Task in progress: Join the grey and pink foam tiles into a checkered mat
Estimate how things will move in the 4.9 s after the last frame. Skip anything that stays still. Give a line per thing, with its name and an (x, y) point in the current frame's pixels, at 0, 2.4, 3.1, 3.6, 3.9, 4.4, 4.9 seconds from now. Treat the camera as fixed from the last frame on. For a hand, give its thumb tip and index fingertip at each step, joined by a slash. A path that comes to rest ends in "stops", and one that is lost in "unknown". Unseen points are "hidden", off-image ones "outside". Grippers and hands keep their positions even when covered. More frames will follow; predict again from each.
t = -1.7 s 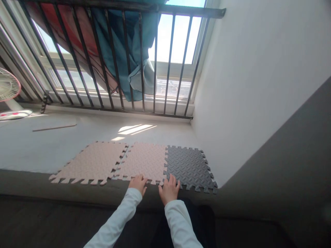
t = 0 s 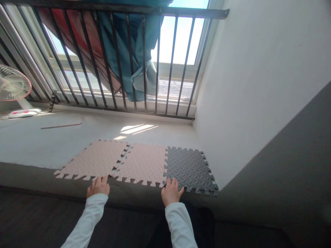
pink foam tile: (95, 158) (183, 148) (183, 139) stops
left hand: (106, 183)/(108, 178) (147, 181)/(148, 174) (146, 184)/(147, 178) (145, 183)/(145, 175) stops
right hand: (166, 188)/(167, 180) (185, 160)/(184, 160) (185, 148)/(184, 149) (184, 146)/(183, 147) (183, 146)/(182, 147) (179, 152)/(175, 149) (173, 151)/(170, 146)

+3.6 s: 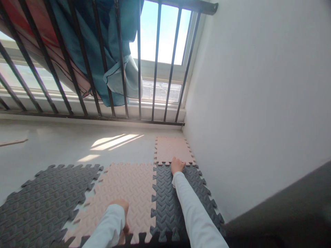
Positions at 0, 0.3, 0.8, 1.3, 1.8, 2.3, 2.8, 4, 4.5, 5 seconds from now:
grey foam tile: (48, 200) (48, 200) (48, 200) (48, 200) (48, 200) (48, 200) (48, 200) (48, 200) (48, 200) (36, 206)
left hand: (124, 234)/(125, 216) (124, 234)/(122, 223) (124, 232)/(122, 220) (125, 232)/(123, 219) (124, 232)/(122, 226) (124, 231)/(122, 225) (123, 231)/(122, 225) (125, 231)/(125, 220) (128, 231)/(125, 220) (66, 239)/(64, 236)
right hand: (175, 160)/(174, 161) (175, 161)/(173, 161) (170, 170)/(166, 164) (163, 169)/(159, 162) (175, 169)/(175, 162) (182, 170)/(181, 162) (186, 169)/(186, 161) (165, 170)/(162, 164) (159, 192)/(155, 179) (156, 226)/(152, 207)

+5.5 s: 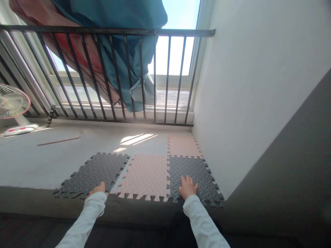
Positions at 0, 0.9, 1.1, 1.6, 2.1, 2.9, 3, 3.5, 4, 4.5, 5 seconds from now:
grey foam tile: (120, 161) (150, 145) (151, 145) (154, 143) stops
right hand: (182, 188)/(181, 177) (196, 178)/(199, 173) stops

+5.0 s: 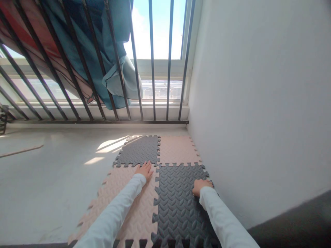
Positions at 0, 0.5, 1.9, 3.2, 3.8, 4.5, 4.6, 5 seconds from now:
left hand: (152, 170)/(152, 165) (161, 159)/(160, 154) (137, 168)/(129, 163) (160, 155)/(158, 150) (162, 148)/(161, 144) (162, 144)/(159, 141) stops

